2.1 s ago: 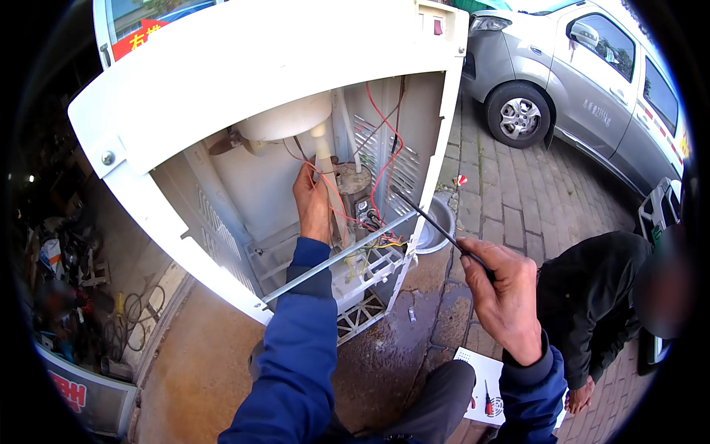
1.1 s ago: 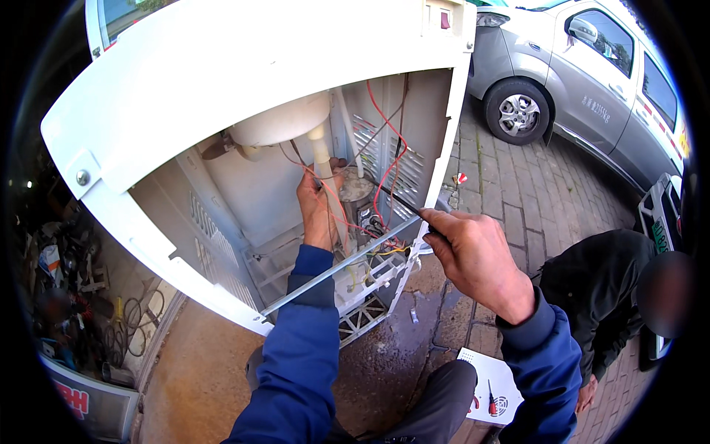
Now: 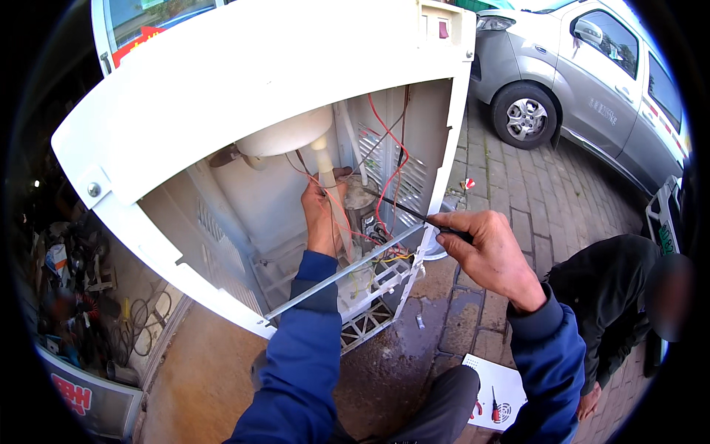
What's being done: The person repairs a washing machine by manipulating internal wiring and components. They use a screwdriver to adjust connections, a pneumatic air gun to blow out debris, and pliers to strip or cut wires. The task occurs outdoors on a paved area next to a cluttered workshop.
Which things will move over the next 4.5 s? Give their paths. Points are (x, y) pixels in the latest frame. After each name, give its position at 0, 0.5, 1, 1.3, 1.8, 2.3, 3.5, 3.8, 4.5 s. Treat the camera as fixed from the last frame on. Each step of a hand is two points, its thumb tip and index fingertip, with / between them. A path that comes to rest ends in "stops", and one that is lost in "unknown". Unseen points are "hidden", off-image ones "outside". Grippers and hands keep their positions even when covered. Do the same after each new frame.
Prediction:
long black screwdriver: (422, 218) (415, 217) (408, 226) (407, 223) (404, 220) (414, 221) (417, 220) (407, 225) (416, 221)
right hand: (447, 237)/(436, 219) (442, 242)/(432, 223) (433, 261)/(422, 230) (436, 262)/(425, 231) (430, 258)/(420, 229) (430, 248)/(425, 228) (441, 240)/(432, 226) (430, 263)/(423, 232) (439, 252)/(434, 233)

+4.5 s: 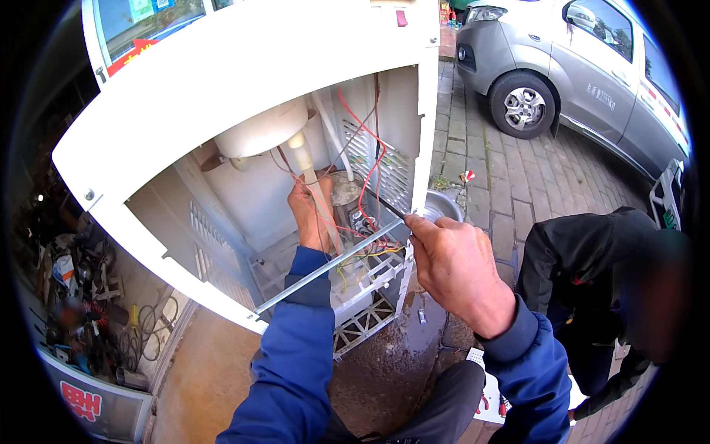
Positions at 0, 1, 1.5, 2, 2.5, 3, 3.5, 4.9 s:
left hand: (331, 178)/(329, 169) (323, 179)/(316, 170) (326, 175)/(320, 168) (329, 177)/(326, 168) (328, 177)/(327, 169) (327, 177)/(329, 170) (331, 176)/(325, 168) (345, 166)/(344, 156)
right hand: (424, 244)/(417, 224) (413, 240)/(407, 226) (425, 239)/(417, 222) (429, 227)/(416, 212) (426, 225)/(417, 209) (422, 234)/(412, 218) (420, 250)/(407, 222) (418, 242)/(415, 235)

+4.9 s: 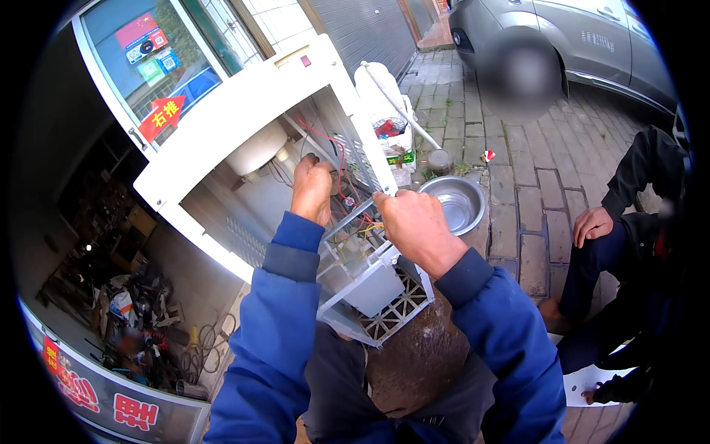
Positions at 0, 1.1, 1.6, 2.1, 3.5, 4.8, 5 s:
long black screwdriver: (364, 188) (371, 189) (372, 190) (373, 189) (375, 187) (378, 195) (388, 201)
left hand: (329, 165)/(331, 158) (322, 148)/(332, 150) (323, 147)/(332, 151) (323, 147)/(333, 150) (326, 146)/(334, 147) (311, 144)/(323, 144) (314, 137)/(326, 135)
right hand: (390, 211)/(389, 207) (391, 207)/(387, 199) (390, 207)/(389, 202) (390, 203)/(386, 198) (395, 195)/(390, 188) (393, 224)/(383, 197) (408, 234)/(398, 204)

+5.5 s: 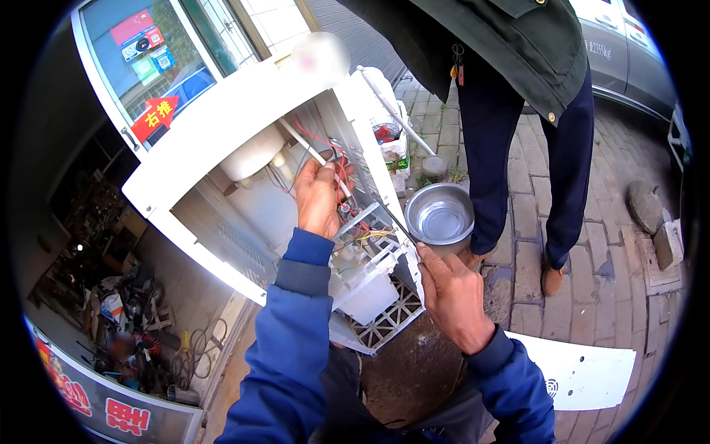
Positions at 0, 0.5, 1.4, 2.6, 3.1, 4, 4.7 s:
long black screwdriver: (410, 238) (424, 314) (468, 356) outside hidden hidden outside
left hand: (334, 163)/(336, 156) (330, 186)/(331, 188) (333, 197)/(337, 202) (159, 335)/(179, 337) (161, 145)/(165, 146) (163, 148)/(165, 154) (184, 235)/(198, 240)
right hand: (427, 270)/(424, 247) (436, 334)/(435, 320) (470, 377)/(473, 365) outside outside outside outside

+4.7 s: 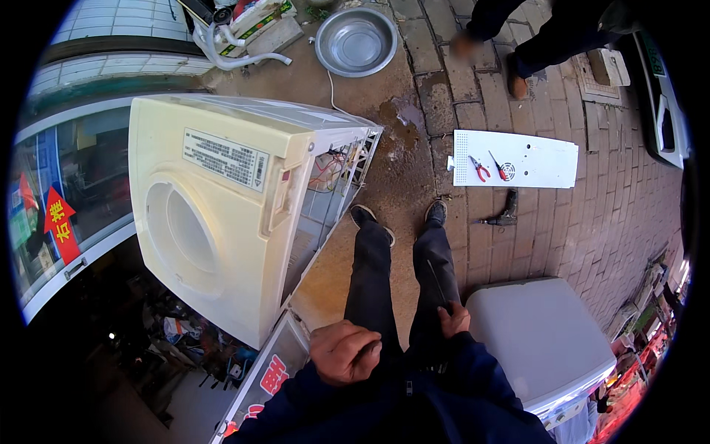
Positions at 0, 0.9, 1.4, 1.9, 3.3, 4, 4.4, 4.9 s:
thin white tube: hidden hidden hidden hidden hidden hidden (295, 215) (320, 238)
left hand: (359, 334)/(357, 326) (311, 195)/(310, 184) (285, 180)/(274, 163) (290, 155)/(285, 146) (288, 144)/(284, 142) (289, 191)/(283, 176) (298, 215)/(290, 204) (291, 230)/(305, 215)

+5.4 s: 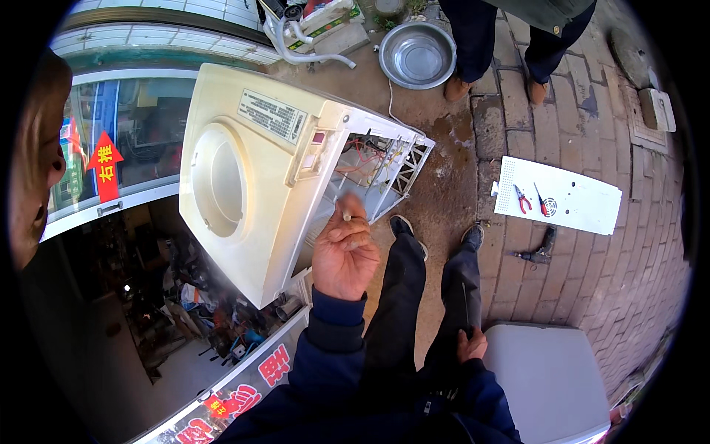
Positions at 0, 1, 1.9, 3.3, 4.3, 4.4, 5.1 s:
long black screwdriver: (467, 315) (466, 318) (437, 328) hidden hidden hidden hidden
thin white tube: (347, 216) (361, 208) hidden hidden hidden hidden hidden
left hand: (336, 210)/(347, 195) (340, 197)/(354, 192) (365, 231)/(372, 227) (302, 298)/(313, 275) (281, 351)/(286, 348) (280, 350)/(284, 347) (244, 314)/(248, 311)
right hand: (462, 332)/(471, 327) (460, 333)/(468, 328) (434, 340)/(439, 338) (282, 337)/(282, 334) (231, 279)/(232, 271) (230, 276)/(232, 268) (206, 269)/(208, 265)

